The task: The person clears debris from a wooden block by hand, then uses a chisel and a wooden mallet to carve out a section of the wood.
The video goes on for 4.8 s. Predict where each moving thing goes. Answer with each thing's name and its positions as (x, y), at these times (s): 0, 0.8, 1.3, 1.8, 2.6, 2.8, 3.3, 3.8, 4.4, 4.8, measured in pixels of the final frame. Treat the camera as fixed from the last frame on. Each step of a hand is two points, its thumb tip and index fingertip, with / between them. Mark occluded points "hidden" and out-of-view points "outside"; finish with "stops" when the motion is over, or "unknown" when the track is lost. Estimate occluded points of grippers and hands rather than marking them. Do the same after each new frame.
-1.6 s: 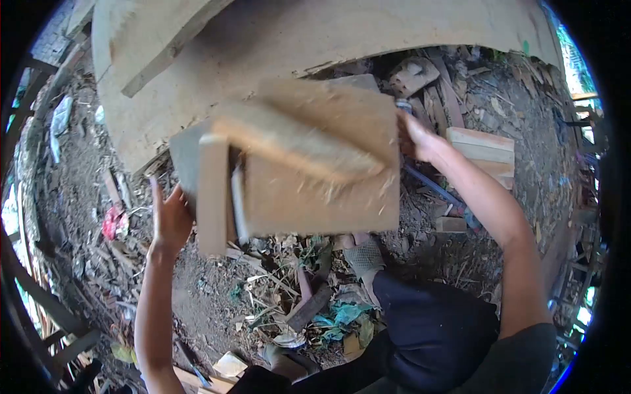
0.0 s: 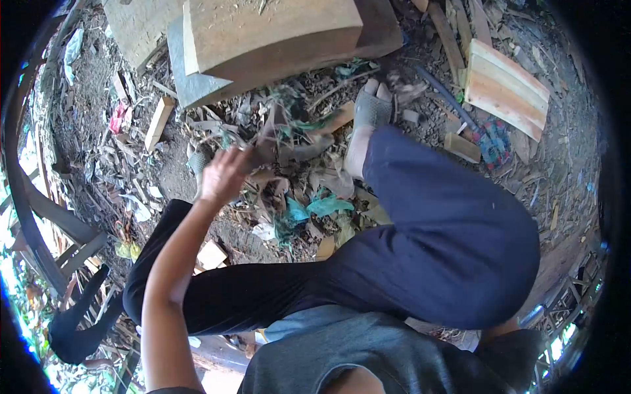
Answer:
dark wooden block mallet: (272, 171) (272, 171) (272, 171) (272, 171) (272, 171) (272, 171) (272, 171) (272, 171) (272, 171) (249, 133)
yellowish wooden plank: hidden (322, 216) (298, 208) (301, 201) (296, 210) (283, 212) (260, 207) stops
left hand: (241, 171)/(250, 143) (206, 148)/(213, 127) (210, 150)/(219, 124) (219, 148)/(225, 122) (258, 212)/(250, 215) (240, 208)/(236, 211) (250, 212)/(250, 211) (247, 165)/(252, 158) (222, 134)/(220, 127) (235, 136)/(223, 121)
right hand: (367, 93)/(367, 96) (363, 92)/(372, 93) (367, 104)/(372, 94) (399, 201)/(392, 180) (423, 145)/(429, 135) (407, 136)/(414, 127) (402, 129)/(410, 122) (418, 142)/(426, 134) (430, 160)/(438, 152) (438, 113)/(442, 102)

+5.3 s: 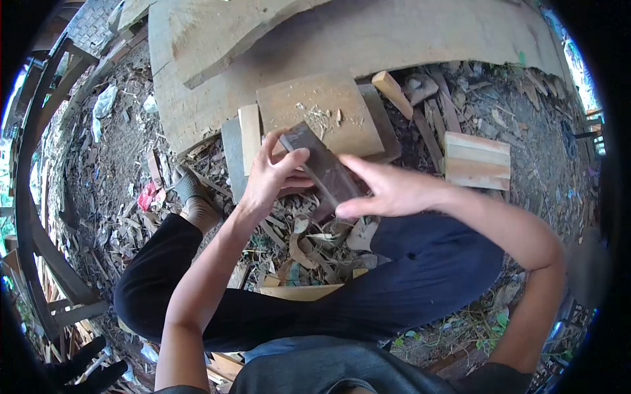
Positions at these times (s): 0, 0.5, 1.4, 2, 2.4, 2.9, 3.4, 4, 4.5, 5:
dark wooden block mallet: (320, 167) (331, 139) (337, 127) (337, 127) (337, 127) (335, 120) (345, 82) (340, 91) stops
angled wood piece with rough bark edge: (392, 95) (392, 95) (392, 95) (389, 100) (318, 51) (292, 96) (299, 127) stops
left hand: (305, 155)/(296, 131) (257, 134)/(257, 103) (276, 99)/(272, 86) (304, 106)/(300, 95) (267, 106)/(267, 94) (281, 122)/(256, 108) (281, 155)/(259, 130) (231, 140)/(231, 130) (124, 197)/(124, 182) (242, 343)/(229, 334)
right hand: (341, 204)/(341, 157) (339, 168)/(337, 118) (366, 92)/(368, 77) (385, 97)/(390, 88) (330, 76)/(331, 39) (333, 127)/(337, 92) (354, 108)/(363, 77) (436, 131)/(432, 124) (414, 215)/(413, 204) (450, 165)/(446, 160)

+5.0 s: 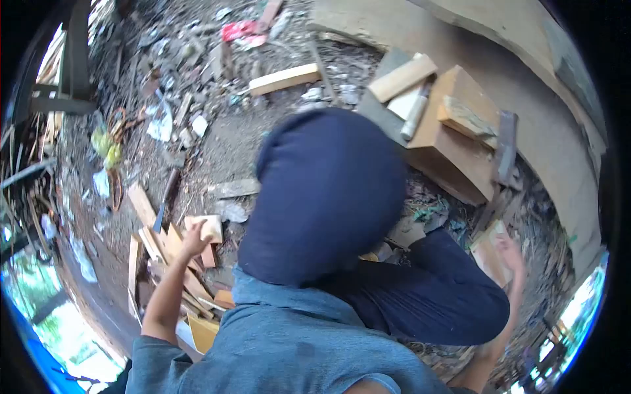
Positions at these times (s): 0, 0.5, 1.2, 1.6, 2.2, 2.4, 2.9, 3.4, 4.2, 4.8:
dark wooden block mallet: (506, 148) (506, 148) (506, 148) (506, 148) (505, 140) (520, 164) (510, 189) (513, 187) (511, 184) (503, 178)
wooden-handled chisel: (168, 199) (168, 199) (183, 179) (221, 91) outside (495, 100) (473, 105) (568, 104) (540, 94) (542, 117)
left hand: (214, 238)/(207, 219) (218, 248)/(208, 236) (189, 182)/(181, 182) (238, 92)/(235, 99) outside (497, 125)/(497, 104) (468, 115)/(484, 105) unknown
right hand: (496, 246)/(495, 240) (407, 132)/(409, 124) (386, 113)/(375, 103) (387, 85)/(372, 70) (498, 159)/(516, 150) (523, 162)/(512, 159) (517, 195)/(503, 186) (519, 187)/(505, 186) (518, 186)/(505, 182) (507, 181)/(501, 169)

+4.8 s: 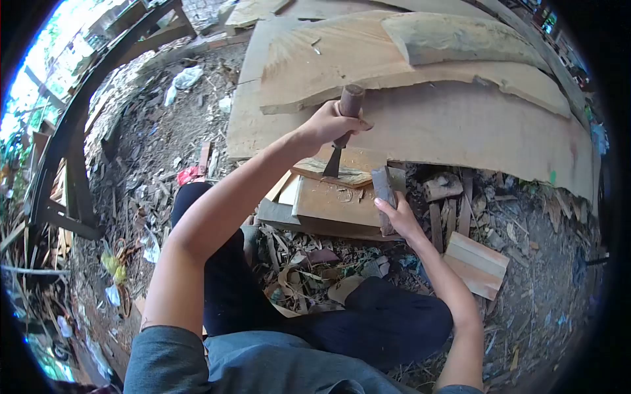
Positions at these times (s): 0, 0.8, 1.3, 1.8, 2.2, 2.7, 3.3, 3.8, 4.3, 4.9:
dark wooden block mallet: (385, 200) (380, 195) (378, 193) (374, 198) (375, 198) (374, 197) (374, 198) (375, 197) (407, 114) (367, 105)
wooden-handled chisel: (343, 133) (320, 114) (297, 124) (296, 160) (301, 138) (323, 112) (335, 120) (338, 119) (343, 116) (345, 122)
left hand: (370, 127)/(360, 123) (333, 80)/(330, 101) (293, 92)/(292, 107) (268, 130)/(278, 143) (273, 111)/(284, 110) (324, 75)/(323, 90) (347, 90)/(340, 105) (354, 88)/(347, 103) (366, 102)/(357, 106) (373, 119)/(369, 111)
right hand: (378, 200)/(386, 194) (375, 210)/(391, 190) (376, 207)/(388, 179) (377, 214)/(390, 187) (377, 215)/(389, 189) (378, 216)/(390, 188) (379, 216)/(391, 193) (374, 215)/(390, 196) (395, 127)/(427, 97) (358, 126)/(380, 87)

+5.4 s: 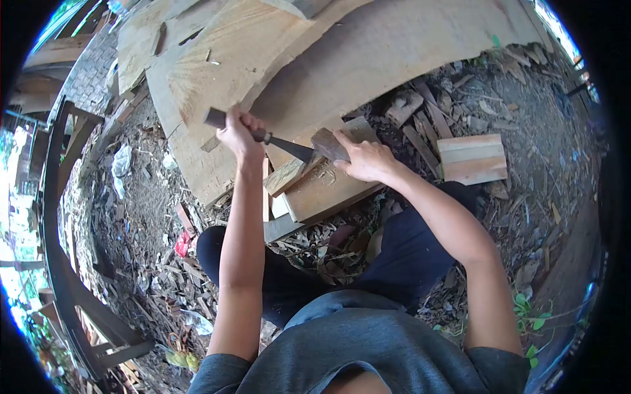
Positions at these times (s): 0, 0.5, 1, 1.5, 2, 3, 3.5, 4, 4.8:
dark wooden block mallet: (336, 150) (341, 146) (347, 141) (347, 141) (348, 142) (347, 143) (347, 142) (351, 71) (348, 85)
wooden-handled chisel: (261, 135) (266, 128) (281, 115) (284, 113) (288, 116) (288, 108) (289, 107) (294, 104) (281, 122)
left hand: (236, 104)/(237, 119) (244, 94)/(245, 111) (271, 77)/(269, 93) (280, 75)/(279, 92) (285, 77)/(281, 95) (286, 68)/(285, 85) (289, 68)/(285, 85) (306, 76)/(299, 87) (281, 91)/(274, 103)
right hand: (338, 163)/(339, 129) (345, 157)/(352, 132) (350, 153)/(356, 126) (350, 157)/(356, 127) (351, 158)/(357, 128) (351, 158)/(358, 129) (353, 159)/(359, 132) (344, 87)/(359, 40) (346, 89)/(351, 58)

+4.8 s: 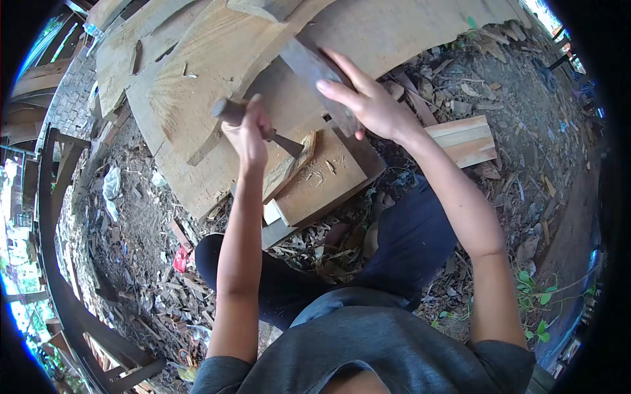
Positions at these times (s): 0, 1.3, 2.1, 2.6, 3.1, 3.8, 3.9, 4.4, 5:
dark wooden block mallet: (322, 85) (333, 134) (265, 41) (327, 122) (345, 152) stops
wooden-handled chisel: (261, 129) (264, 113) (275, 109) (240, 133) (256, 120) (278, 107) stops
angled wood piece with rough bark edge: (289, 167) (289, 167) (289, 167) (286, 165) (303, 155) stops
left hand: (258, 98)/(252, 110) (256, 76)/(256, 94) (293, 92)/(281, 92) (211, 108)/(214, 119) (236, 83)/(236, 101) (277, 69)/(270, 86) (277, 68)/(270, 83) (282, 67)/(278, 82) (281, 68)/(276, 84)
right hand: (320, 89)/(323, 56) (336, 146)/(332, 117) (272, 88)/(263, 35) (329, 133)/(330, 105) (353, 163)/(343, 137) stops

